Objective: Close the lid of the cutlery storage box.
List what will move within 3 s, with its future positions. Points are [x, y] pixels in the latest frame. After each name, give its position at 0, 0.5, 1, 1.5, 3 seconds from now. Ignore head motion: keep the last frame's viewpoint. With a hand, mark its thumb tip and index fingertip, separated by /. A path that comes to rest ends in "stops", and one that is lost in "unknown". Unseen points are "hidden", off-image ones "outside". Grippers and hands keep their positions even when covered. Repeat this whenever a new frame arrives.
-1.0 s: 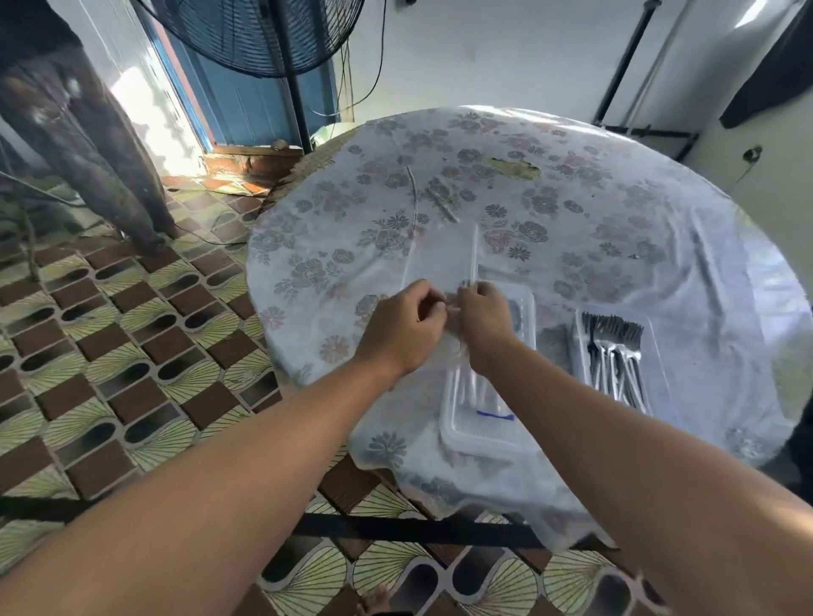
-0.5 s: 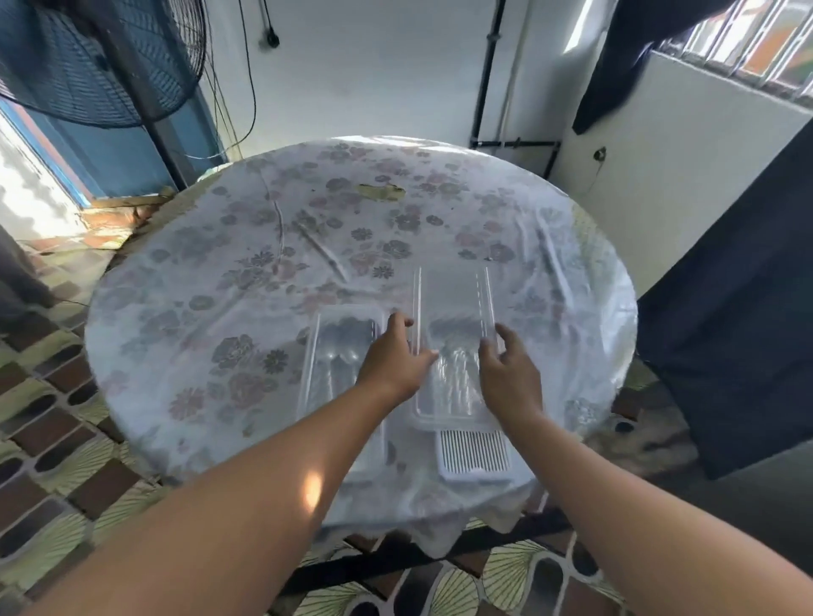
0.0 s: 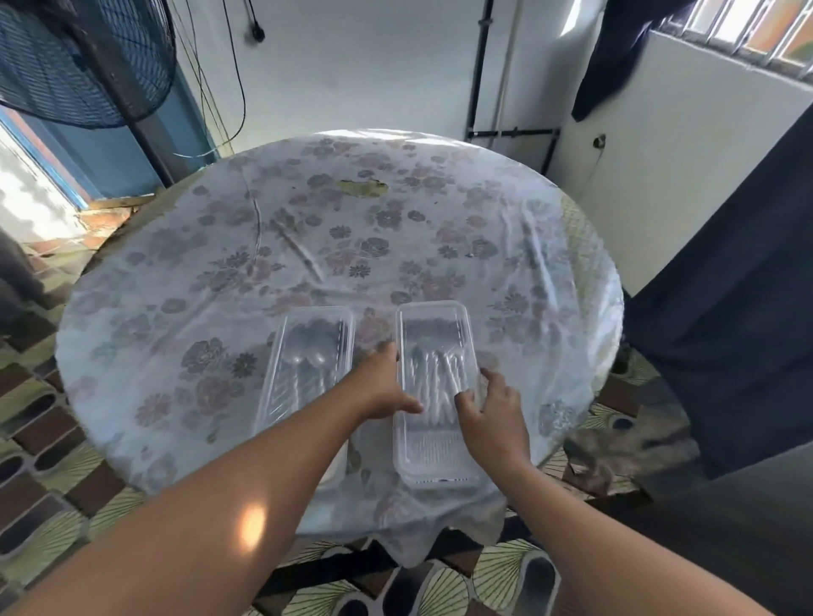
left hand: [427, 410]/[397, 348] [441, 422]/[411, 352] [441, 421]/[420, 329] [439, 419]/[421, 329] [401, 391]/[397, 359]
right hand: [465, 390]/[481, 368] [467, 390]/[481, 358] [422, 315]/[427, 305] [432, 342]/[453, 316] [395, 471]/[426, 395]

